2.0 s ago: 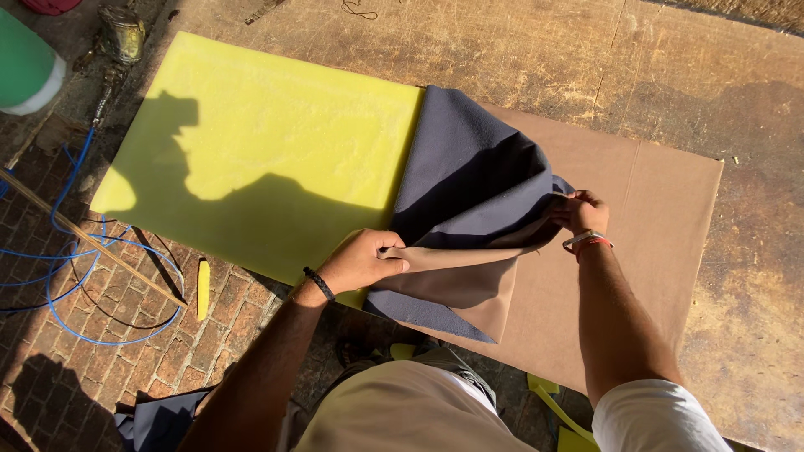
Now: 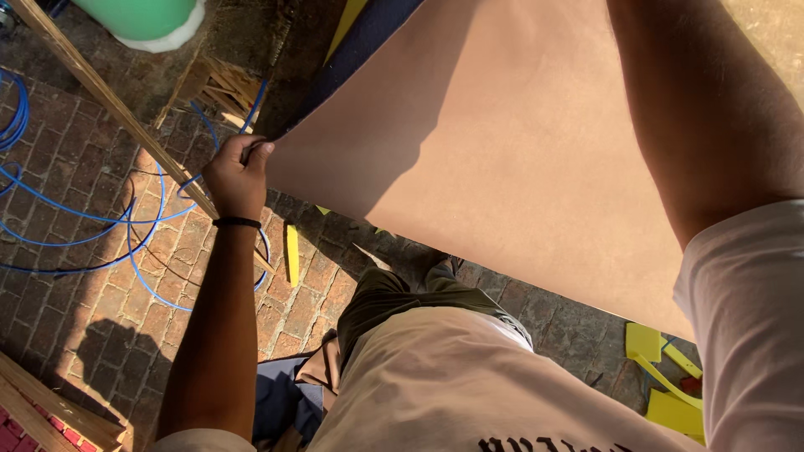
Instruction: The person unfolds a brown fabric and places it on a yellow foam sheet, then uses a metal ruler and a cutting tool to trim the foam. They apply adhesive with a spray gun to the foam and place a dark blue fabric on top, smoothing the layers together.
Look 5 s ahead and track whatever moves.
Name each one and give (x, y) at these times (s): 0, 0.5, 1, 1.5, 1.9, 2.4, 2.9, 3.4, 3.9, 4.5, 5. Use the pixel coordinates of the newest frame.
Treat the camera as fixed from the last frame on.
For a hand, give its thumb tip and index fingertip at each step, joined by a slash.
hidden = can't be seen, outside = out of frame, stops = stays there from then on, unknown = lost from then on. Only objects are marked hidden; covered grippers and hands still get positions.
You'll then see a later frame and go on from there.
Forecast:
brown fabric with dark blue backing: (515, 157) (516, 172) (529, 177) (535, 223) (538, 213) (527, 203) (510, 196) (539, 198) stops
left hand: (269, 144)/(263, 141) (330, 184)/(319, 182) (343, 192)/(338, 181) (452, 213)/(467, 177) (418, 171)/(422, 131) (440, 111)/(451, 77) (450, 81)/(459, 48) (418, 44)/(408, 1) (429, 55)/(430, 12) (579, 110)/(592, 68) (562, 86)/(571, 47)

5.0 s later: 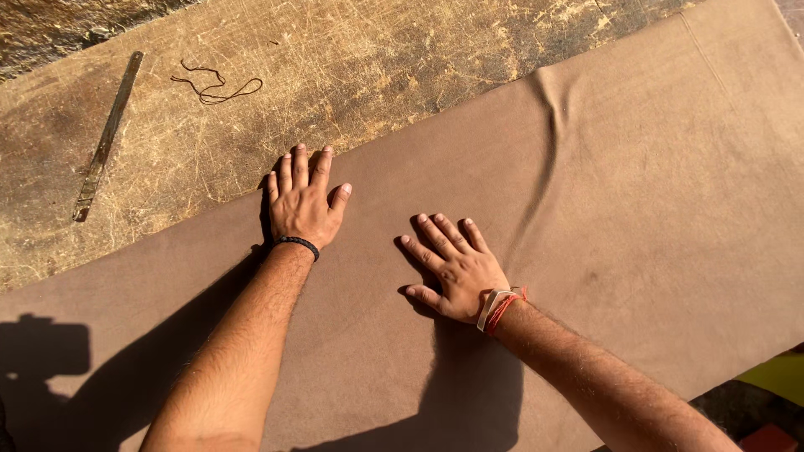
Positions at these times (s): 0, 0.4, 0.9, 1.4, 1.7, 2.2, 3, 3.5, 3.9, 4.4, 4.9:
brown fabric with dark blue backing: (452, 251) (452, 251) (452, 251) (452, 251) (452, 251) (452, 251) (452, 251) (452, 251) (457, 255) (347, 304) (283, 345)
left hand: (347, 185)/(324, 146) (461, 287)/(450, 243) (382, 371)/(347, 330) (231, 446)/(171, 440) (236, 339)/(199, 311) (176, 257)/(128, 230) (405, 257)/(376, 213) (490, 256)/(480, 206) (474, 272)/(469, 226) (337, 285)/(348, 264) (240, 331)/(222, 320)
right hand: (425, 265)/(431, 213) (480, 303)/(505, 254) (413, 349)/(430, 297) (284, 384)/(278, 327) (232, 327)/(225, 275) (174, 255)/(165, 212) (470, 239)/(486, 194) (772, 278)/outside (786, 274)/(793, 272) (410, 351)/(411, 356) (318, 410)/(323, 392)

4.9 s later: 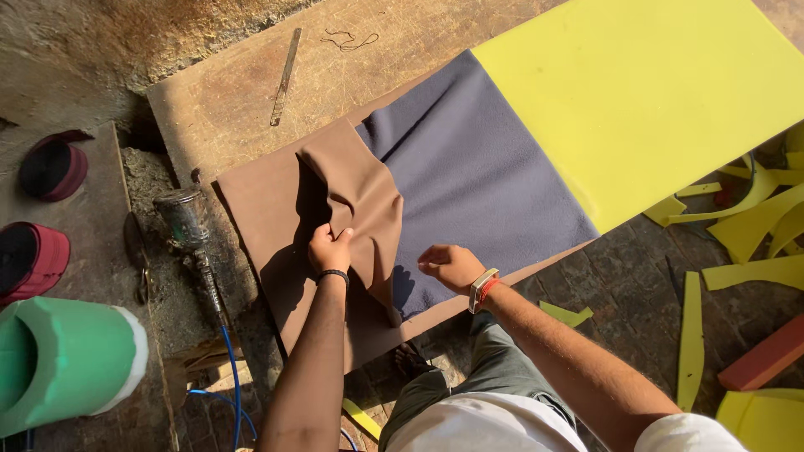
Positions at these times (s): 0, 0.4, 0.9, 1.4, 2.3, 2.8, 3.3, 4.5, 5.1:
metal adhesive spray gun: (188, 239) (188, 239) (207, 233) (211, 230) (478, 68) (685, 47) (676, 22) outside outside
blue air hose: (235, 389) (235, 389) (235, 389) (293, 350) (398, 279) (606, 291) (593, 269) (605, 184) (636, 185)
left hand: (354, 226)/(338, 223) (329, 254)/(328, 245) (265, 271)/(244, 276) (276, 269)/(268, 275) (398, 323)/(401, 318) (543, 354)/(582, 358) (492, 318)/(483, 325) (454, 263)/(453, 280) (475, 211)/(475, 225)
right hand: (422, 266)/(421, 262) (410, 257)/(410, 251) (320, 264)/(321, 259) (297, 264)/(305, 258) (452, 141)/(469, 120) (622, 133)/(628, 111) (609, 103)/(612, 98) (733, 3)/(746, 5) outside

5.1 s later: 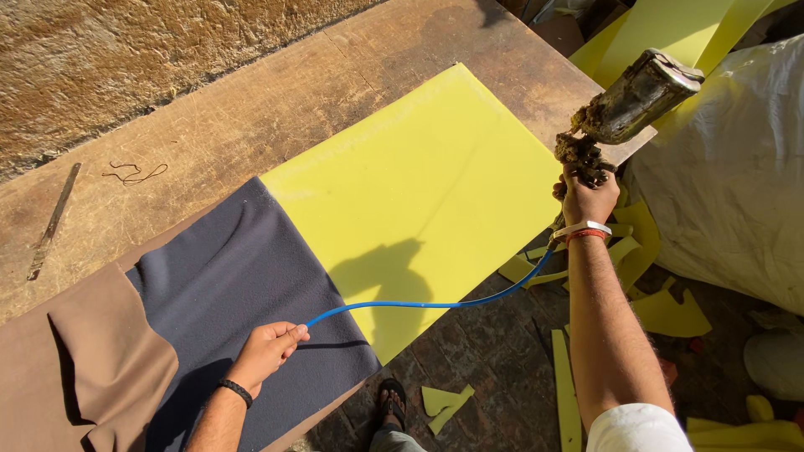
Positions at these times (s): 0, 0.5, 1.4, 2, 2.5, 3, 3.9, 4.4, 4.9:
metal adhesive spray gun: (616, 123) (694, 222) (455, 276) (490, 267) (542, 264) (609, 187) (660, 208) (609, 223) (547, 292)
blue air hose: (421, 305) (454, 369) outside (378, 439) (413, 427) (427, 378) (451, 381) (423, 415) outside
left hand: (303, 329)/(307, 343) (329, 339)/(330, 353) (276, 333)/(277, 343) (309, 329)/(308, 332) (331, 328)/(327, 330) (325, 313)/(319, 317) (342, 317)/(338, 320) (322, 329)/(319, 332) (318, 369)/(314, 365)
right hand: (568, 163)/(580, 167) (624, 250)/(635, 255) (459, 306)/(470, 271) (493, 302)/(504, 266) (537, 295)/(559, 262) (560, 235)/(589, 203) (598, 248)/(626, 224) (563, 267)/(576, 234) (533, 319)/(544, 285)

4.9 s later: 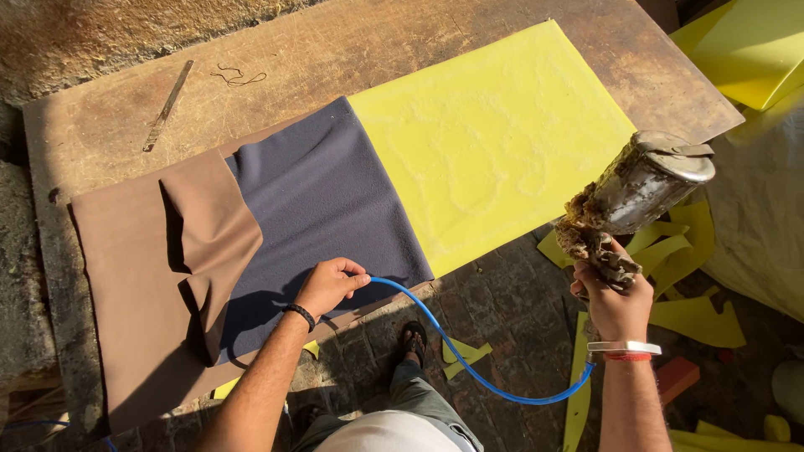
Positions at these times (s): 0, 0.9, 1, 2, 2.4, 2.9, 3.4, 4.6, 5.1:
brown fabric with dark blue backing: (239, 257) (239, 257) (239, 257) (239, 257) (239, 257) (254, 245) (252, 249) (180, 248) (312, 218)
metal adhesive spray gun: (624, 205) (316, 221) (201, 219) (48, 256) (22, 259) stops
blue air hose: (452, 348) outside outside (67, 389) (48, 398) (48, 398) (48, 398) (48, 398) hidden
left hand: (367, 281)/(363, 278) (172, 373)/(171, 371) (159, 382)/(157, 377) (144, 412)/(148, 405) (167, 386)/(172, 379) (251, 360)/(256, 353) (267, 293)/(245, 282) (293, 212)/(309, 192) (404, 273)/(408, 238)
right hand: (581, 267)/(598, 239) (373, 232)/(394, 206) (283, 238)/(298, 212) (138, 299)/(157, 265) (200, 301)/(203, 280) (279, 307)/(296, 283) (285, 333)/(286, 318) (411, 205)/(394, 201) unknown

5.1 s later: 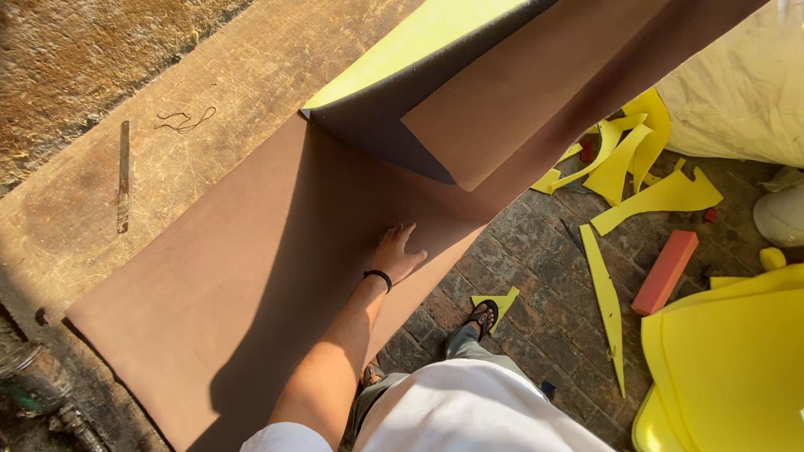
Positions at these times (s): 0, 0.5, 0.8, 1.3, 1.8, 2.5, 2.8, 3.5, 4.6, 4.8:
brown fabric with dark blue backing: (353, 230) (407, 192) (420, 173) (421, 171) (422, 184) (425, 194) (455, 108) (443, 131) (411, 178) (411, 178)
left hand: (428, 251)/(417, 218) (467, 233)/(451, 203) (501, 199)/(488, 177) (539, 141)/(516, 129) (554, 109)/(546, 86) (457, 123)/(444, 131) (482, 11)/(483, 5) (469, 44)/(477, 36) (409, 103)/(388, 85) (404, 117)/(379, 99)

